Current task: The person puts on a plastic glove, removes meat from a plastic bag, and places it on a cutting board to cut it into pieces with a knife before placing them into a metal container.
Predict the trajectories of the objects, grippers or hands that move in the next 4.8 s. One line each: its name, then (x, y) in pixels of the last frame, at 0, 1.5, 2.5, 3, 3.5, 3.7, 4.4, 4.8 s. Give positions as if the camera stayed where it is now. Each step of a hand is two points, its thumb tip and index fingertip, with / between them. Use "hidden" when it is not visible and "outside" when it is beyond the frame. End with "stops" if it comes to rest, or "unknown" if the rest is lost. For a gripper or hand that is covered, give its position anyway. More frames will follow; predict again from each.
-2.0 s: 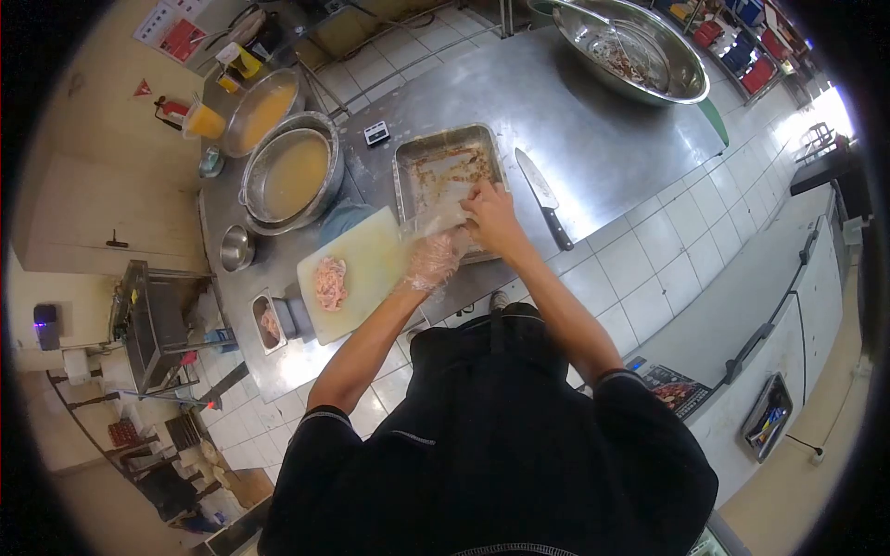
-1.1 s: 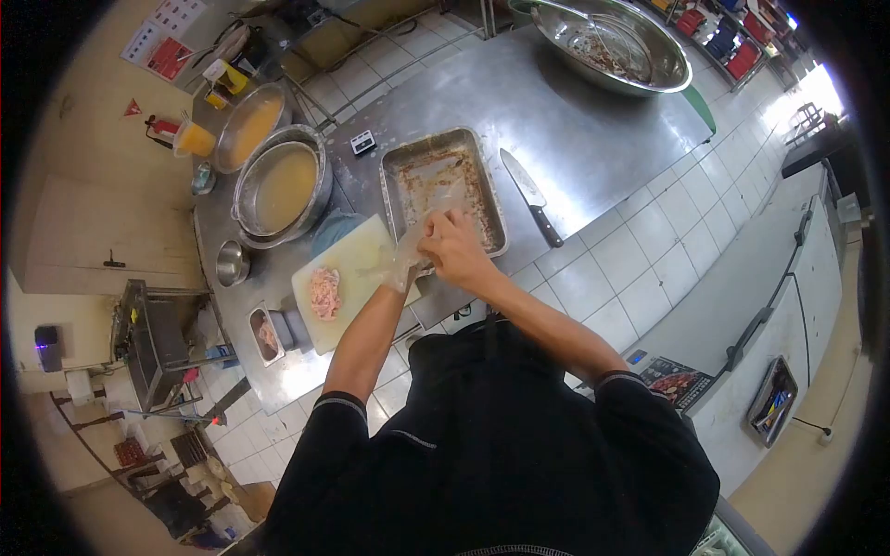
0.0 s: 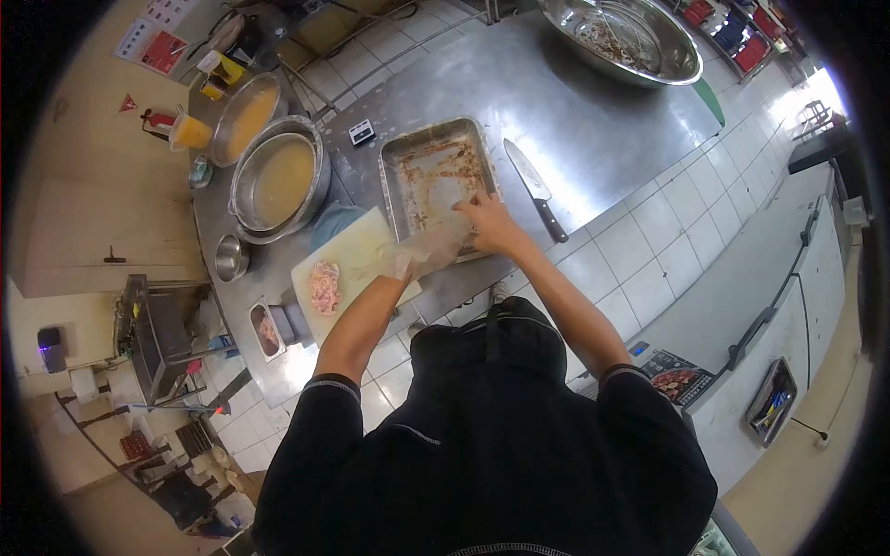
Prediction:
clear plastic bag: (435, 242) (393, 207) (402, 205) (412, 180) (400, 151) (373, 150) (379, 167) (602, 197)
handful of raw chicken: hidden (399, 230) (318, 287) hidden hidden hidden hidden hidden
left hand: (452, 233)/(454, 225) (414, 223)/(414, 226) (311, 282)/(307, 273) (348, 262)/(341, 249) (359, 264)/(320, 237) (338, 264)/(302, 243) (288, 268)/(311, 246) (395, 268)/(434, 238)
right hand: (470, 236)/(456, 212) (431, 213)/(431, 199) (433, 210)/(434, 203) (436, 176)/(439, 168) (437, 167)/(432, 162) (415, 168)/(420, 165) (408, 189)/(411, 185) (621, 241)/(623, 236)

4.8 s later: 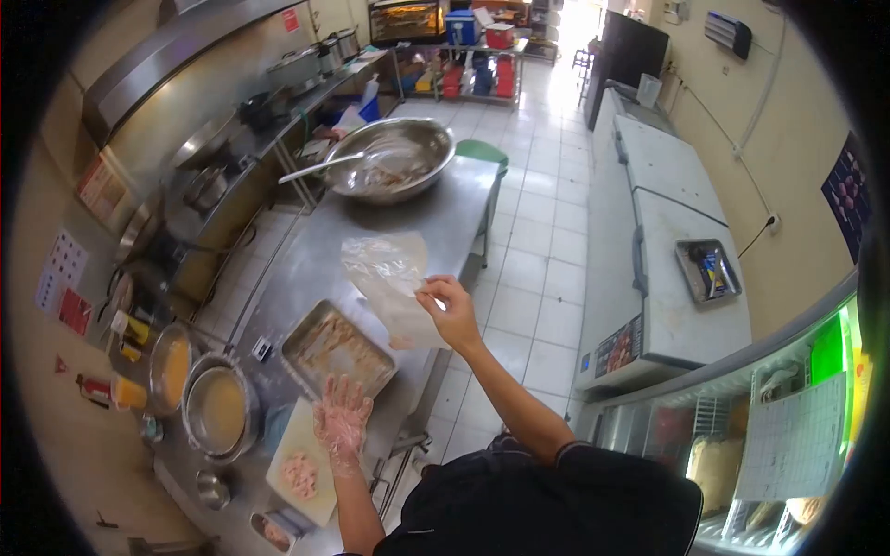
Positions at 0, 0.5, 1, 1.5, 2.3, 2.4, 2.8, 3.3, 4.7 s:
clear plastic bag: (391, 284) (600, 224) (628, 186) (613, 141) (537, 79) (532, 80) (513, 85) (460, 98) hidden
green trash bin lid: (481, 153) (481, 153) (481, 153) (481, 153) (469, 165) (469, 169) (468, 170) (468, 130) (480, 148)
left hand: (315, 403)/(330, 376) (462, 286)/(464, 274) (526, 161)/(521, 160) (539, 103)/(530, 103) (475, 124)/(461, 127) (471, 126)/(457, 129) (465, 125)/(456, 133) (477, 91)/(469, 89) (598, 162)/(579, 190)
right hand: (419, 296)/(420, 293) (615, 238)/(617, 238) (640, 196)/(641, 197) (621, 147)/(622, 149) (547, 76)/(547, 79) (540, 76)/(540, 78) (520, 82)/(520, 82) (472, 95)/(472, 96) (554, 165)/(557, 165)

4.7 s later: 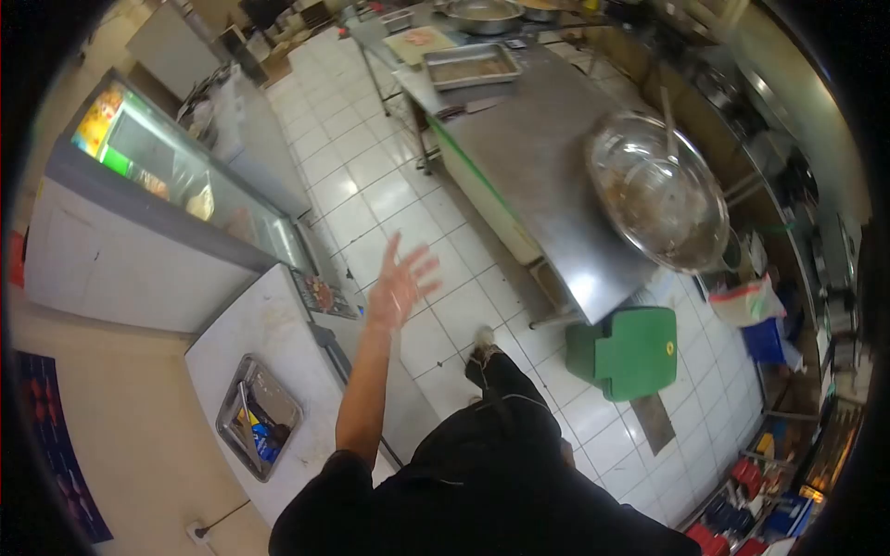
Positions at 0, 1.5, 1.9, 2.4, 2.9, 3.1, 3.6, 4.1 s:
black-handled chef's knife: (467, 107) (467, 107) (467, 107) (467, 107) (479, 103) (481, 103) (457, 78) (420, 49)
left hand: (390, 268)/(401, 233) (317, 23)/(326, 32) (344, 4)/(357, 12) (386, 15)/(401, 12) (418, 47)/(428, 41) (418, 41)/(428, 35) (420, 26)/(426, 21) (425, 18)/(424, 22)
right hand: (548, 439)/(546, 447) (383, 132)/(381, 147) (388, 118)/(394, 125) (367, 84)/(370, 93) (450, 96)/(463, 99) (455, 94)/(468, 95) (437, 66)/(439, 71) (407, 39)/(407, 41)

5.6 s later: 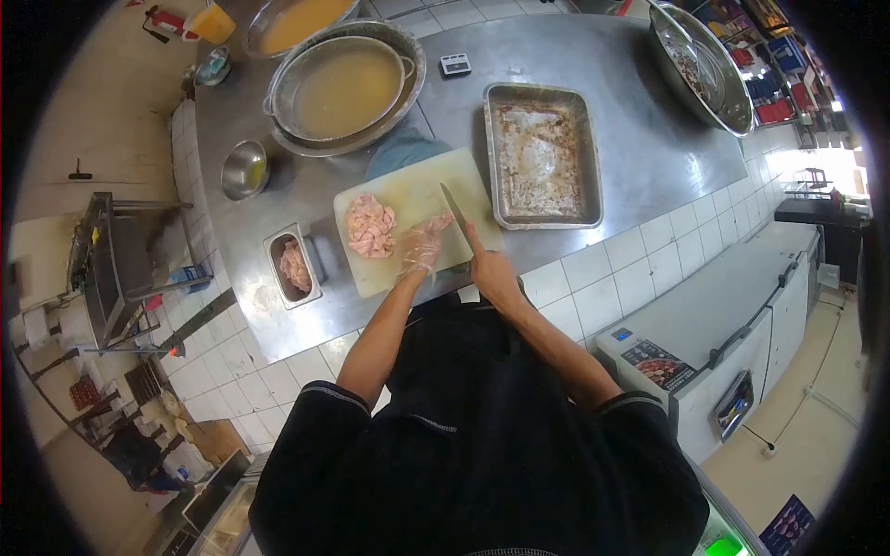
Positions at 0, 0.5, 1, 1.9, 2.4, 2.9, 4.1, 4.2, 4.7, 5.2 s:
black-handled chef's knife: (463, 225) (461, 217) (439, 191) (456, 208) (419, 200) (443, 241) (499, 240) (495, 239) (458, 236) (493, 251)
strip of raw chicken: (438, 224) (437, 224) (428, 224) (427, 224) (415, 228) (427, 224) (440, 231) (423, 249) (282, 261) hidden
left hand: (443, 222)/(439, 225) (420, 224)/(410, 222) (433, 230)/(437, 222) (423, 232)/(435, 218) (422, 232)/(421, 229) (424, 232)/(424, 226) (454, 238)/(452, 238) (431, 253)/(431, 252) (292, 260)/(288, 253) (389, 223)/(385, 209)
right hand: (478, 258)/(476, 219) (469, 247)/(475, 235) (449, 219)/(453, 217) (461, 241)/(467, 241) (432, 226)/(435, 221) (457, 275)/(462, 275) (500, 270)/(501, 272) (498, 267)/(499, 270) (469, 264)/(476, 272) (496, 279)/(499, 285)

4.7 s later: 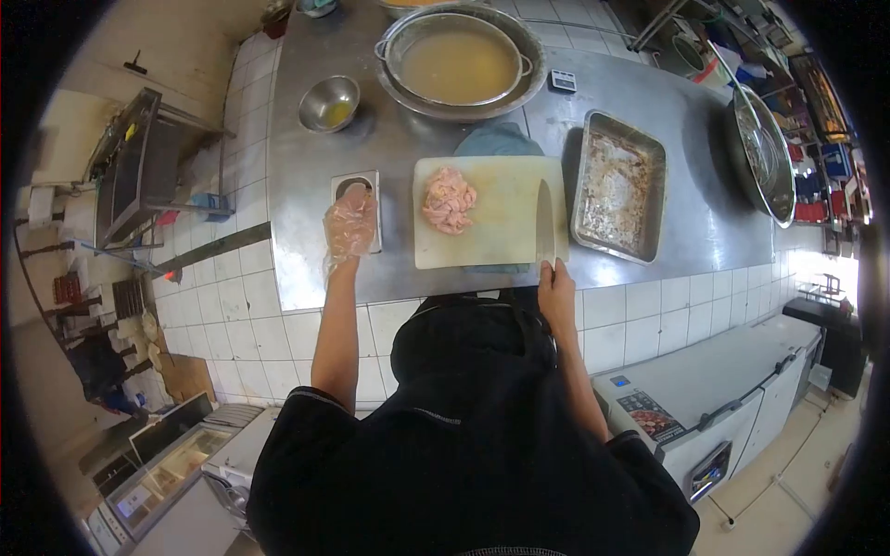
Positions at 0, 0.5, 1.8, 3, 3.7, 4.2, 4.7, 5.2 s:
black-handled chef's knife: (545, 234) (570, 258) (580, 252) (581, 256) (582, 252) (582, 252) (549, 239) (548, 237)
strip of raw chicken: hidden hidden (550, 190) (524, 216) (530, 209) (547, 208) (526, 219) (517, 220)
left hand: (368, 203)/(365, 196) (472, 202)/(471, 188) (556, 179)/(556, 178) (537, 224)/(523, 207) (536, 186)/(535, 191) (555, 197)/(553, 196) (524, 201)/(520, 200) (498, 217)/(496, 206)
right hand: (547, 263)/(549, 273) (567, 285)/(565, 291) (574, 281)/(572, 285) (576, 286)/(573, 291) (575, 283)/(574, 287) (575, 285)/(573, 289) (545, 268)/(548, 272) (545, 267)/(549, 269)

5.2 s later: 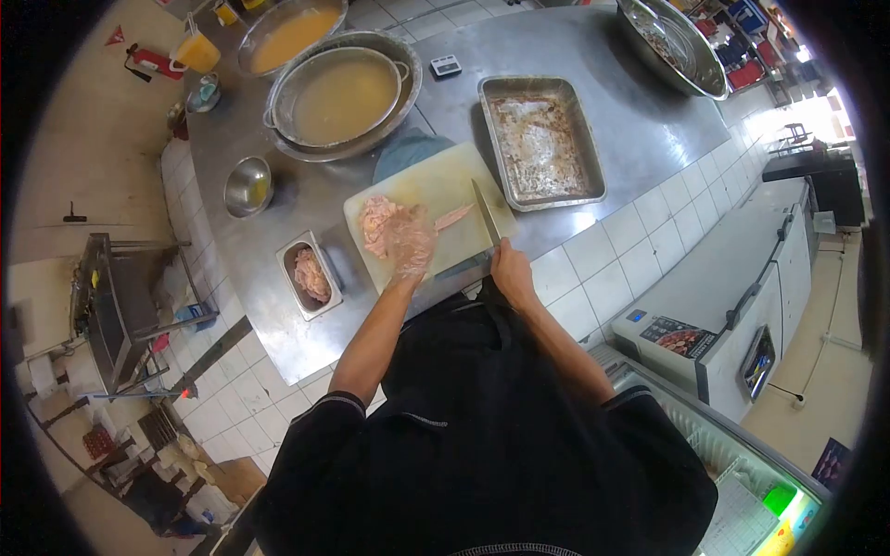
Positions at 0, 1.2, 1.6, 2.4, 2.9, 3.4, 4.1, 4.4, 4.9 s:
black-handled chef's knife: (488, 220) (479, 210) (455, 208) (465, 207) (446, 194) (474, 242) (461, 191) (458, 197) (472, 225)
left hand: (432, 222)/(426, 213) (449, 220)/(453, 210) (446, 233)/(448, 220) (448, 235)/(452, 225) (450, 236)/(454, 226) (447, 226)/(452, 219) (455, 225)/(458, 216) stops
right hand: (497, 249)/(502, 248) (489, 242)/(493, 240) (470, 237)/(475, 237) (477, 236)/(482, 235) (461, 227)/(464, 223) (489, 276)/(492, 275) (472, 223)/(479, 207) (471, 234)/(479, 211) (487, 258)/(491, 257)

